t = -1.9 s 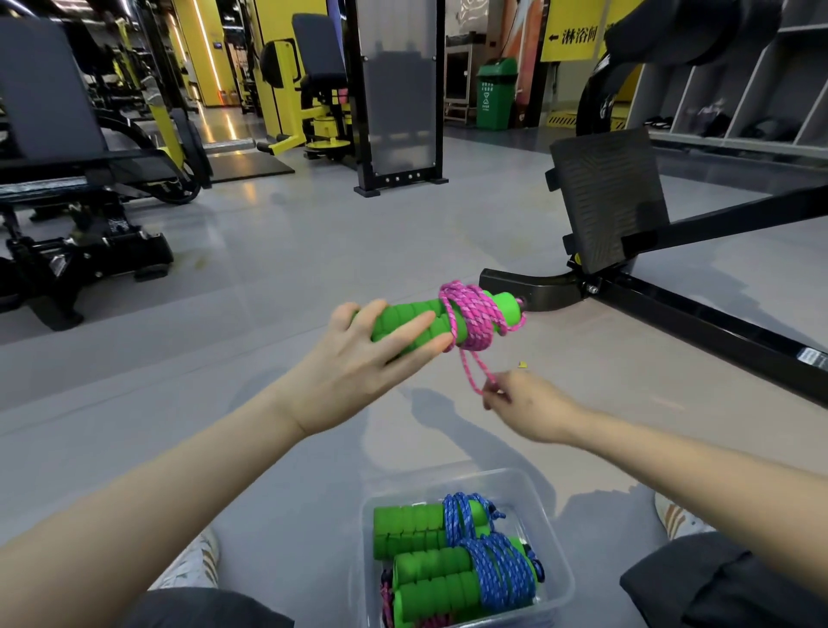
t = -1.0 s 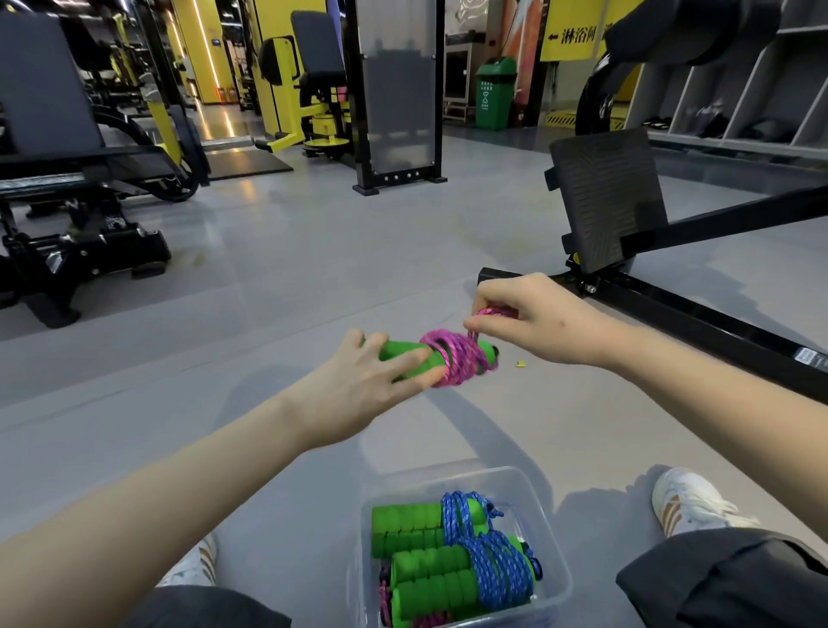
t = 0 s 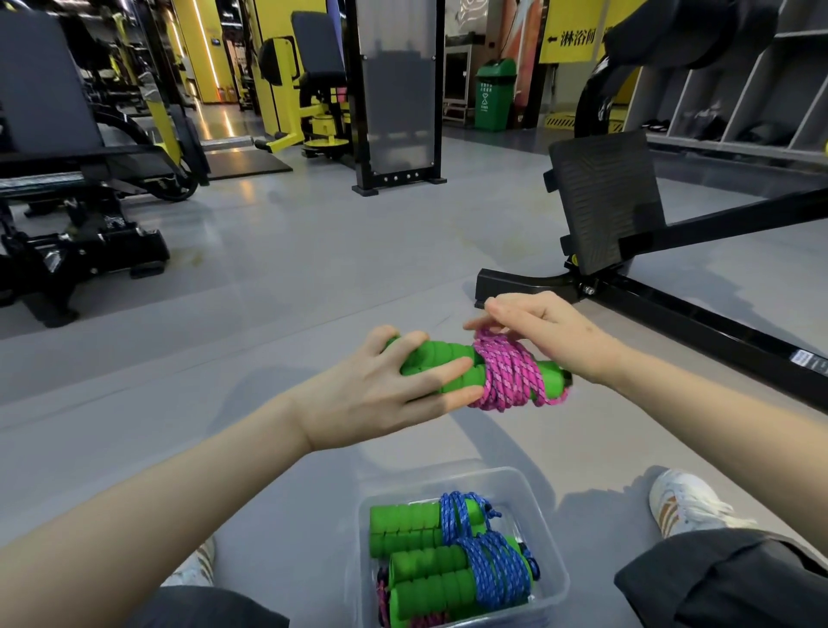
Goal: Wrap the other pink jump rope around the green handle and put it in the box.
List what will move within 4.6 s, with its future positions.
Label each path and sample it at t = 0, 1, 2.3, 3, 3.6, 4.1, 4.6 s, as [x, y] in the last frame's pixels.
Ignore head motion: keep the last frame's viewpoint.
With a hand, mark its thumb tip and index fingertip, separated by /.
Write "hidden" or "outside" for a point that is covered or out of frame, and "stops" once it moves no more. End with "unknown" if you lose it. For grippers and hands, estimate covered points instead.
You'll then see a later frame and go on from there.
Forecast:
pink jump rope with green handles: [481, 372] [455, 443] [441, 426] [469, 454] [447, 512] stops
left hand: [427, 375]/[473, 373] [425, 439]/[445, 397] [466, 413]/[453, 383] [429, 491]/[468, 440] [399, 533]/[438, 512] [410, 548]/[441, 515] [438, 549]/[452, 505]
right hand: [476, 310]/[462, 330] [479, 464]/[453, 431] [464, 366]/[435, 382] [438, 418]/[427, 425] [407, 488]/[417, 493] [467, 527]/[451, 505] [467, 552]/[448, 502]

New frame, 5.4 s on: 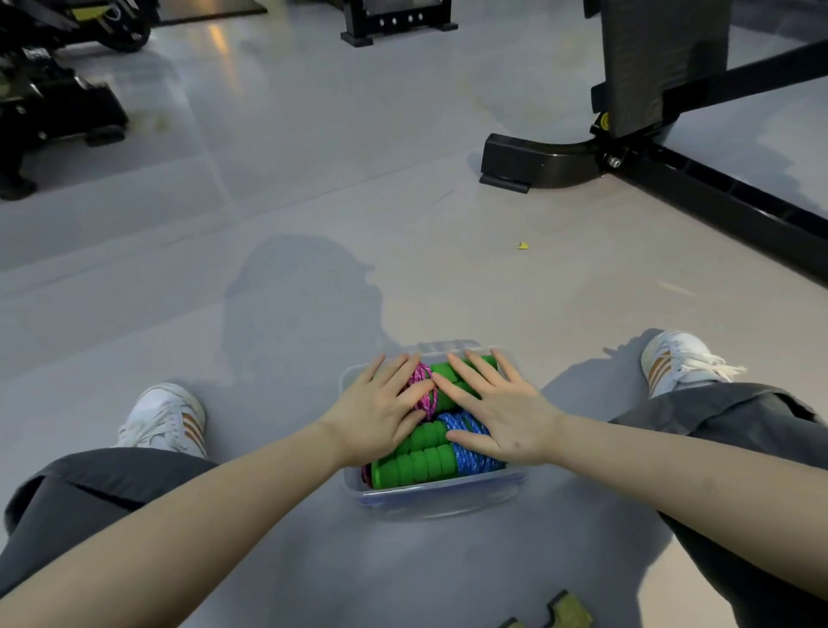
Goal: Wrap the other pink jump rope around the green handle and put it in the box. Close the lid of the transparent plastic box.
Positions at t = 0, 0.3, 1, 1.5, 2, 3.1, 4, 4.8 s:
pink jump rope with green handles: [437, 386] [434, 379] [396, 285] [375, 293] [373, 286] [401, 352] stops
transparent plastic box: [433, 433] [437, 426] [404, 324] [388, 325] [381, 317] [418, 385] [418, 397] [418, 397]
clear plastic lid with blue rim: [437, 492] [437, 492] [437, 492] [437, 492] [419, 449] [422, 233] [398, 351] [406, 368]
left hand: [424, 409]/[420, 390] [458, 496]/[462, 377] [404, 375]/[410, 286] [390, 358]/[387, 296] [373, 344]/[382, 300] [430, 461]/[420, 351] [311, 394]/[317, 377] [330, 357]/[321, 362]
right hand: [446, 426]/[435, 374] [485, 354]/[499, 323] [485, 300]/[488, 317] [471, 326]/[467, 349] [461, 403]/[458, 385] [499, 270]/[498, 263] [483, 372]/[480, 362] [491, 342]/[512, 340]

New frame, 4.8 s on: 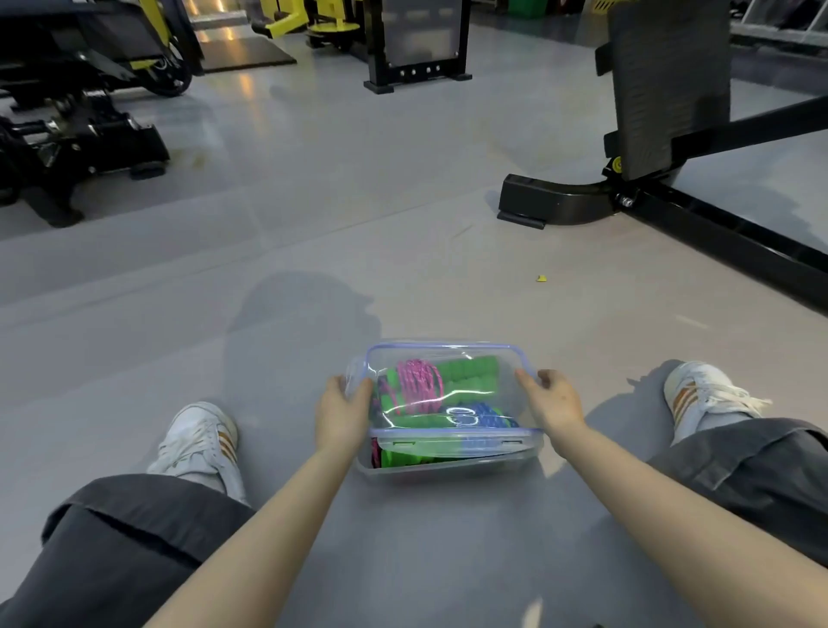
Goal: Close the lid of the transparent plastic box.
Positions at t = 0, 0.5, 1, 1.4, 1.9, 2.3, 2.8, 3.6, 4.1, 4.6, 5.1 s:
pink jump rope with green handles: [439, 385] [439, 385] [439, 385] [439, 385] [439, 385] [439, 385] [439, 385] [447, 445] [473, 475] [483, 478] [483, 478]
transparent plastic box: [446, 425] [446, 425] [446, 425] [445, 420] [447, 425] [447, 425] [445, 423] [471, 455] [470, 467] [471, 462] [471, 460]
clear plastic lid with blue rim: [446, 391] [439, 402] [440, 400] [442, 400] [443, 405] [447, 407] [446, 409] [472, 440] [472, 454] [470, 446] [471, 445]
left hand: [364, 380]/[354, 385] [366, 381]/[330, 373] [365, 384]/[354, 395] [362, 389]/[366, 392] [435, 356]/[428, 328] [440, 362]/[436, 345] [439, 365]/[434, 355] [433, 402]/[396, 373] [459, 390]/[454, 369] [455, 417]/[442, 408] [464, 402]/[450, 390]
right hand: [518, 369]/[537, 368] [517, 377]/[523, 367] [515, 372]/[520, 364] [516, 371]/[516, 361] [514, 369]/[511, 364] [458, 454]/[456, 399] [459, 464]/[456, 399] [518, 390]/[516, 373] [472, 387]/[467, 376] [482, 390]/[482, 397] [493, 397]/[497, 383]

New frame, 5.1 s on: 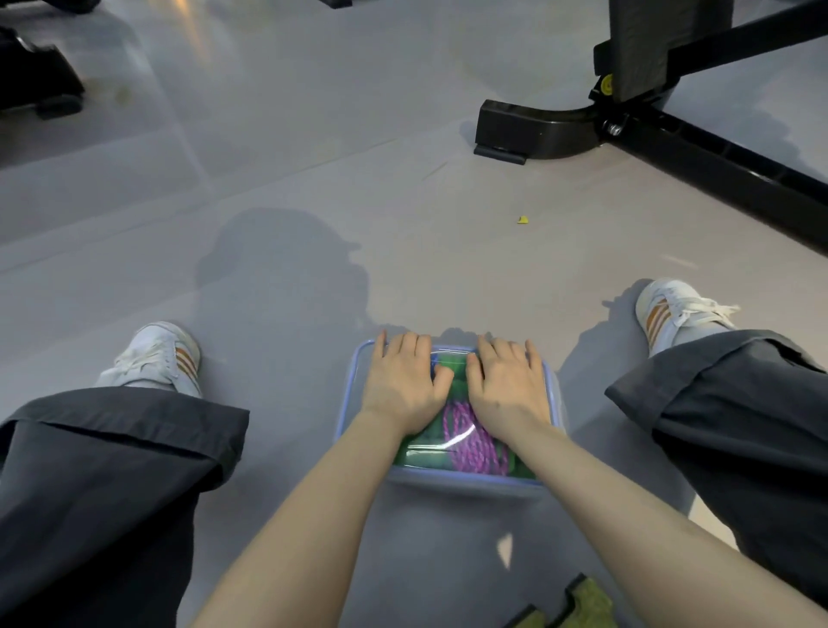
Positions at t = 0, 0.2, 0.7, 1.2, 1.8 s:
pink jump rope with green handles: [462, 443] [462, 443] [462, 443] [464, 435] [463, 412]
transparent plastic box: [450, 422] [450, 422] [450, 422] [450, 420] [449, 400]
clear plastic lid with blue rim: [449, 412] [449, 414] [450, 412] [449, 408] [448, 389]
left hand: [440, 363]/[425, 348] [438, 357]/[420, 364] [373, 372]/[344, 366] [363, 380]/[358, 406] [363, 369]/[356, 386]
right hand: [473, 354]/[477, 338] [473, 352]/[475, 358] [517, 374]/[546, 361] [518, 367]/[548, 355] [510, 360]/[539, 323]

